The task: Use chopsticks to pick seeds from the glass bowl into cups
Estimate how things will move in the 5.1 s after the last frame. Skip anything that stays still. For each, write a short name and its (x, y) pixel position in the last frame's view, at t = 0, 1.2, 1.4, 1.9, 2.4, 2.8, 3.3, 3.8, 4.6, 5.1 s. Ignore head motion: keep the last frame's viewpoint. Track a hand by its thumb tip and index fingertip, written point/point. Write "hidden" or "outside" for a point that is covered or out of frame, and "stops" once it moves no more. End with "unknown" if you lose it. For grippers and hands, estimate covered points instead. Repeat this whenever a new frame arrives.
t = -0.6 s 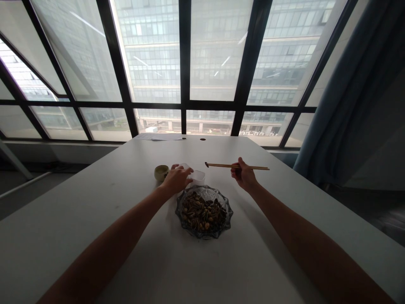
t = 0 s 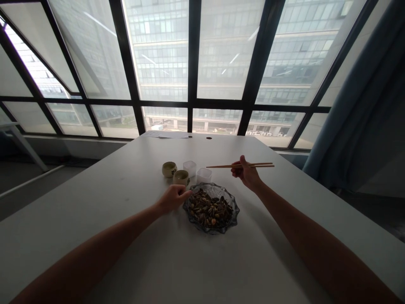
wooden chopsticks: (241, 165) (230, 177) (230, 176) (230, 177) (235, 177) (234, 178) stops
left hand: (192, 192)/(179, 197) (181, 182)/(180, 178) (183, 184)/(180, 179) (183, 184)/(180, 179) (183, 184)/(177, 172) (183, 183)/(177, 170) (184, 185)/(177, 171) (182, 184)/(174, 169) (183, 184)/(178, 170) (172, 176)/(171, 166)
right hand: (242, 154)/(234, 166) (221, 170)/(223, 180) (220, 171)/(222, 181) (220, 171)/(222, 180) (232, 168)/(233, 177) (229, 169)/(232, 178) stops

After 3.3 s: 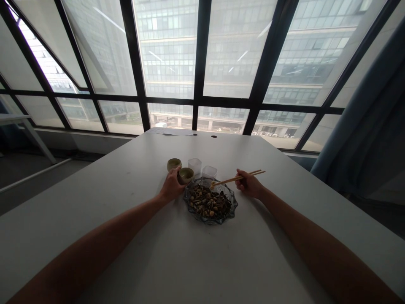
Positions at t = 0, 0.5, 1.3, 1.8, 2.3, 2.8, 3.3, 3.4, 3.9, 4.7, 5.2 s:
wooden chopsticks: (239, 178) (239, 178) (239, 178) (238, 178) (238, 178) (238, 178) (238, 178) (238, 178) (238, 178) (239, 166) (230, 170)
pale seed: (213, 186) (212, 185) (213, 185) (210, 184) (210, 184) (210, 185) (211, 185) (211, 184) (210, 184) (203, 163) hidden
left hand: (189, 182)/(182, 167) (187, 181)/(179, 166) (187, 180)/(183, 166) (177, 172)/(176, 162) (174, 174)/(172, 170) (175, 174)/(172, 173) (174, 172)/(167, 162) (174, 172)/(166, 164) (183, 178)/(180, 169) (186, 184)/(182, 166) (186, 184)/(184, 166)
right hand: (235, 169)/(238, 178) (234, 169)/(238, 178) (234, 169)/(237, 178) (234, 169)/(237, 177) (234, 169)/(237, 177) (234, 169)/(237, 178) (234, 169)/(237, 178) (234, 169)/(237, 178) (234, 169)/(237, 178) (240, 154)/(236, 165) (226, 161)/(220, 169)

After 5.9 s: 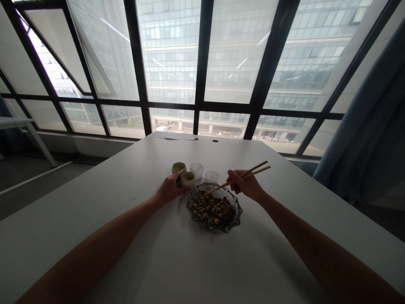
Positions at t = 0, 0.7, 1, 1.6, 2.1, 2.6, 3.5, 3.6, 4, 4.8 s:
left hand: (190, 188)/(185, 171) (185, 180)/(188, 172) (185, 180)/(188, 175) (187, 184)/(188, 176) stops
right hand: (228, 170)/(228, 182) (223, 175)/(225, 185) (224, 174)/(225, 184) (225, 175)/(229, 185) (222, 181)/(227, 191) (239, 174)/(240, 182) (230, 176)/(236, 184) (232, 174)/(237, 183) (238, 172)/(240, 180) (234, 175)/(238, 183)

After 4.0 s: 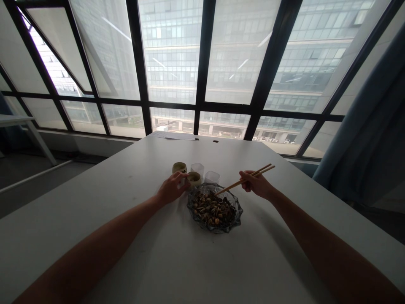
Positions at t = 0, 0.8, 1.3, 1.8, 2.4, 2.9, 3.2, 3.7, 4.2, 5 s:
wooden chopsticks: (245, 180) (244, 179) (241, 180) (242, 180) (239, 184) (239, 186) stops
left hand: (188, 184)/(188, 176) (188, 184)/(189, 176) (188, 184)/(189, 176) (188, 185)/(189, 176) (188, 185)/(189, 177) (187, 188)/(183, 184) (187, 188)/(183, 182) (188, 185)/(183, 177) (183, 167)/(174, 161) (185, 169)/(179, 161)
right hand: (239, 172)/(241, 180) (235, 175)/(239, 184) (232, 176)/(236, 185) (232, 176)/(237, 185) (237, 177)/(238, 184) stops

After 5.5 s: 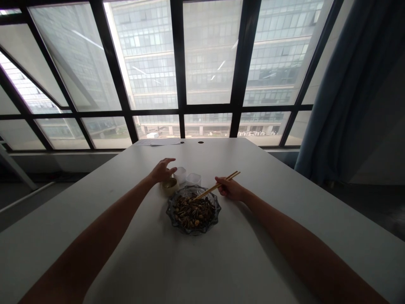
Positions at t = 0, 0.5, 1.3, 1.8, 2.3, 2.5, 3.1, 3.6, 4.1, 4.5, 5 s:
wooden chopsticks: (216, 186) (218, 186) (219, 183) (222, 174) (219, 181) (221, 178) (222, 176) (214, 180) (213, 180) (216, 179) (219, 184)
left hand: (176, 170)/(176, 161) (189, 184)/(199, 173) (188, 182)/(194, 167) (188, 184)/(192, 170) (181, 183)/(184, 175) (180, 191)/(183, 182) (176, 192)/(178, 187) (170, 187)/(170, 180) (171, 187)/(168, 178) (171, 187)/(168, 176) (171, 191)/(169, 174)
right hand: (216, 177)/(218, 185) (215, 177)/(218, 184) (217, 174)/(221, 182) (222, 165)/(220, 172) (216, 170)/(218, 180) (215, 170)/(217, 179) (210, 175)/(217, 183) (206, 174)/(210, 183) (202, 179)/(206, 186) (210, 173)/(213, 181) (215, 176)/(219, 183)

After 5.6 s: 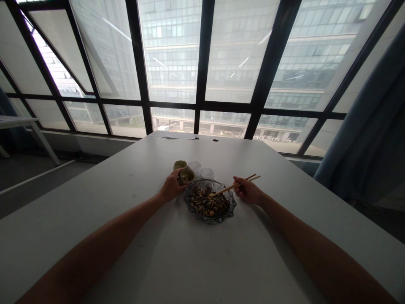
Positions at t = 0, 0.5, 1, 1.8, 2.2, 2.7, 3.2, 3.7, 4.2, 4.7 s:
wooden chopsticks: (235, 185) (236, 185) (235, 185) (236, 185) (235, 185) (236, 184) (239, 181) (246, 165) (235, 161) (252, 182)
pale seed: (211, 196) (210, 195) (210, 195) (210, 196) (209, 195) (209, 195) (210, 188) (211, 160) hidden hidden
left hand: (188, 183)/(185, 169) (189, 182)/(184, 168) (188, 179)/(185, 170) (177, 177)/(178, 171) (179, 174)/(176, 172) (185, 167)/(180, 167) (196, 171)/(196, 159) (197, 169)/(200, 155) (198, 171)/(198, 157) (192, 179)/(192, 174)
right hand: (232, 177)/(235, 184) (232, 177)/(235, 185) (231, 177)/(235, 185) (231, 177)/(234, 185) (231, 177)/(234, 185) (231, 176)/(234, 185) (236, 171)/(238, 180) (245, 154)/(242, 164) (231, 151)/(226, 162) (238, 173)/(240, 184)

